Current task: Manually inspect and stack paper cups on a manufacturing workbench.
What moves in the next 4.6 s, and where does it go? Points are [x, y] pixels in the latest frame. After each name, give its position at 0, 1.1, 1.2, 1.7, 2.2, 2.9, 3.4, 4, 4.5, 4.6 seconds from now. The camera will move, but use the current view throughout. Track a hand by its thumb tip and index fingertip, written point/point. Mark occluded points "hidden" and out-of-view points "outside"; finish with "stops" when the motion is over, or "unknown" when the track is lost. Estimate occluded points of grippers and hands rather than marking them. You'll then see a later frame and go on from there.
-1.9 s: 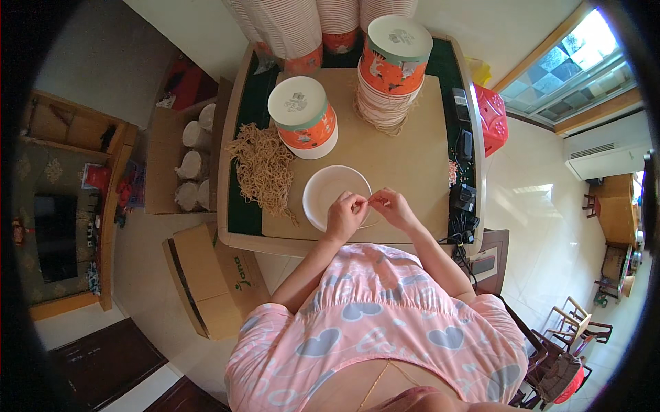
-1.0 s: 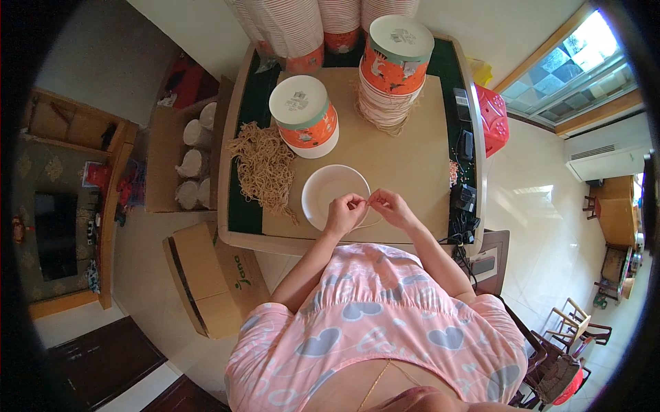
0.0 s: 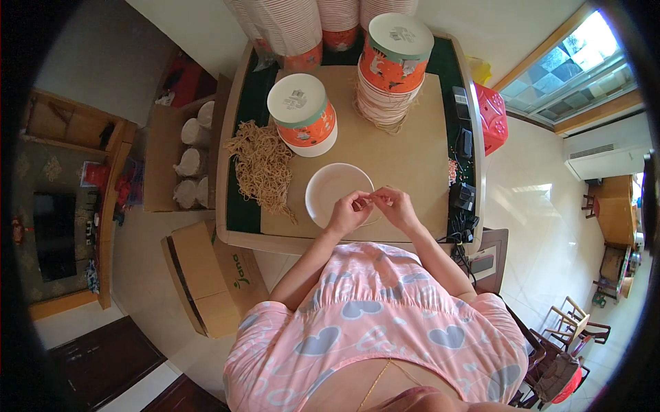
tan twine string: [372, 209] [359, 211] [360, 212] [357, 210] [357, 208] [359, 207] [360, 203] [363, 204] [372, 208] [373, 209]
left hand: [371, 204]/[369, 199] [357, 203]/[355, 197] [357, 205]/[354, 199] [351, 200]/[352, 199] [352, 198]/[354, 200] [353, 198]/[354, 200] [355, 199]/[356, 202] [358, 199]/[358, 202] [372, 214]/[371, 217] [376, 220]/[374, 224]

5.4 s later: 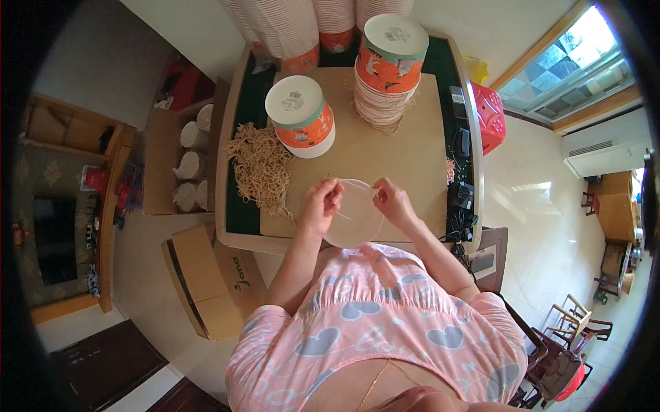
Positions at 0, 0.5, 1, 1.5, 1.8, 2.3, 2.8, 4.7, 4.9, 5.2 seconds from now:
orange and white paper cup: [352, 213] [376, 185] [373, 175] [372, 169] [365, 201] [366, 217] stops
tan twine string: [348, 185] [334, 172] [337, 195] [342, 158] [353, 171] [362, 184] stops
left hand: [331, 180]/[336, 186] [324, 184]/[328, 183] [331, 215]/[333, 216] [344, 157]/[336, 143] [351, 170]/[352, 167] [356, 185]/[354, 183] [360, 185]/[357, 183] stops
right hand: [377, 198]/[378, 187] [350, 218]/[344, 213] [393, 207]/[386, 209] [379, 202]/[374, 195] [374, 211]/[366, 205] [369, 187]/[369, 183] stops

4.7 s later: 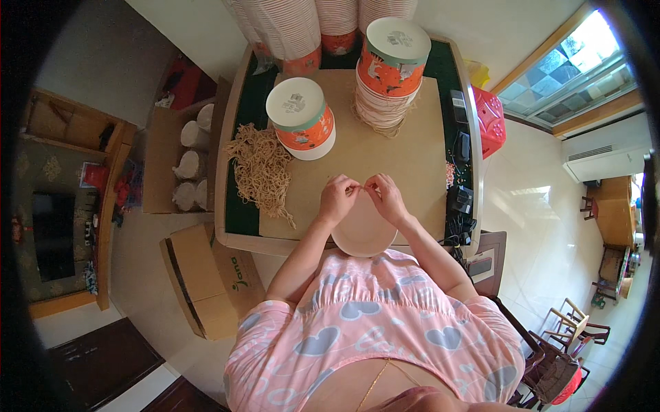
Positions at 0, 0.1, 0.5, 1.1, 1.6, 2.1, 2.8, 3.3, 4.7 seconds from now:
tan twine string: [362, 186] [364, 187] [364, 187] [364, 188] [364, 188] [363, 189] [361, 188] [362, 189] [348, 189]
left hand: [358, 188]/[356, 187] [359, 190]/[358, 187] [359, 190]/[359, 187] [360, 190]/[359, 187] [360, 190]/[359, 187] [358, 190]/[356, 188] [354, 188]/[354, 184] [358, 190]/[356, 187] [335, 189]/[334, 185]

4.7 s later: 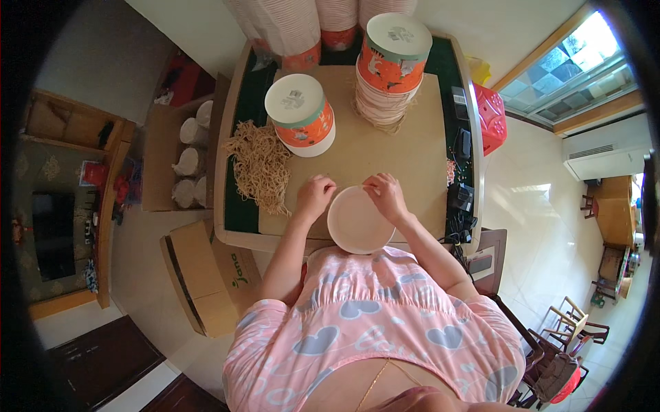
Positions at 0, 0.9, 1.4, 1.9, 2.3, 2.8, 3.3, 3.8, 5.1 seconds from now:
orange and white paper cup: [361, 219] [370, 163] [370, 163] [370, 163] [370, 163] [367, 155] [377, 168] [380, 174] [397, 174]
tan twine string: [349, 186] [353, 202] [347, 193] [339, 187] [351, 187] [387, 183] [370, 170] [363, 184] [374, 183]
left hand: [335, 186]/[334, 182] [348, 206]/[360, 210] [345, 207]/[353, 211] [344, 202]/[344, 197] [383, 195]/[382, 191] [384, 182]/[383, 178] [359, 174]/[363, 166] [359, 187]/[361, 176] [368, 188]/[374, 179]
right hand: [367, 189]/[368, 186] [362, 214]/[352, 208] [401, 195]/[400, 191] [398, 187]/[397, 170] [393, 181]/[391, 164] [394, 186]/[395, 189] [379, 175]/[381, 175] [368, 187]/[370, 186] [380, 184]/[383, 181]

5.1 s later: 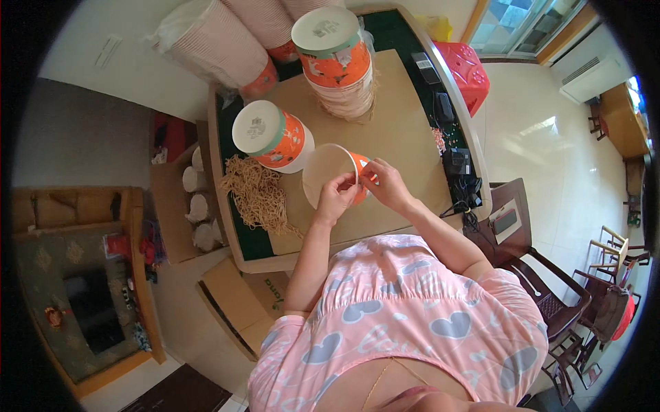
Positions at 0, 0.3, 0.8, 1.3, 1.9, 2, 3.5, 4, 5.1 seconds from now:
orange and white paper cup: [335, 177] [336, 184] [341, 192] [352, 193] [351, 201] [350, 202] [339, 194] stops
tan twine string: [359, 179] [362, 184] [372, 184] [374, 177] [373, 182] [373, 184] [369, 200] [376, 197] [366, 193]
left hand: [355, 186]/[358, 176] [364, 181]/[367, 176] [363, 180]/[366, 179] [364, 181]/[368, 181] [369, 190]/[367, 188] [369, 192]/[366, 189] [372, 193]/[369, 193] [368, 197]/[365, 195] [371, 198]/[368, 197]
right hand: [364, 179]/[367, 175] [372, 178]/[373, 174] [377, 184]/[376, 176] [386, 171]/[384, 168] [381, 182]/[381, 169] [380, 184]/[381, 172] [382, 196]/[378, 193] [390, 197]/[383, 196] [368, 187]/[365, 185]

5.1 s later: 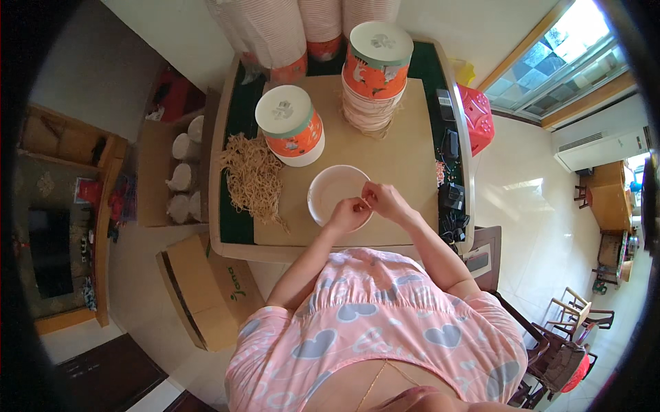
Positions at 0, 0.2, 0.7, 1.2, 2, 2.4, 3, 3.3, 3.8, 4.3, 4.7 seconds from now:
left hand: [368, 209]/[365, 207] [362, 206]/[362, 212] [362, 204]/[362, 208] [363, 200]/[361, 205] [360, 195]/[362, 203] [366, 211]/[367, 220] [360, 202]/[356, 209] [359, 200]/[355, 207] [359, 205]/[364, 206] [362, 199]/[364, 201] [361, 198]/[363, 201]
right hand: [370, 198]/[367, 195] [368, 199]/[370, 196] [370, 209]/[373, 209] [372, 217]/[375, 216] [371, 211]/[373, 210] [369, 205]/[370, 203] [366, 205]/[366, 202] [364, 206]/[366, 206] [369, 208]/[370, 199] [372, 203]/[372, 201] [372, 209]/[374, 207]

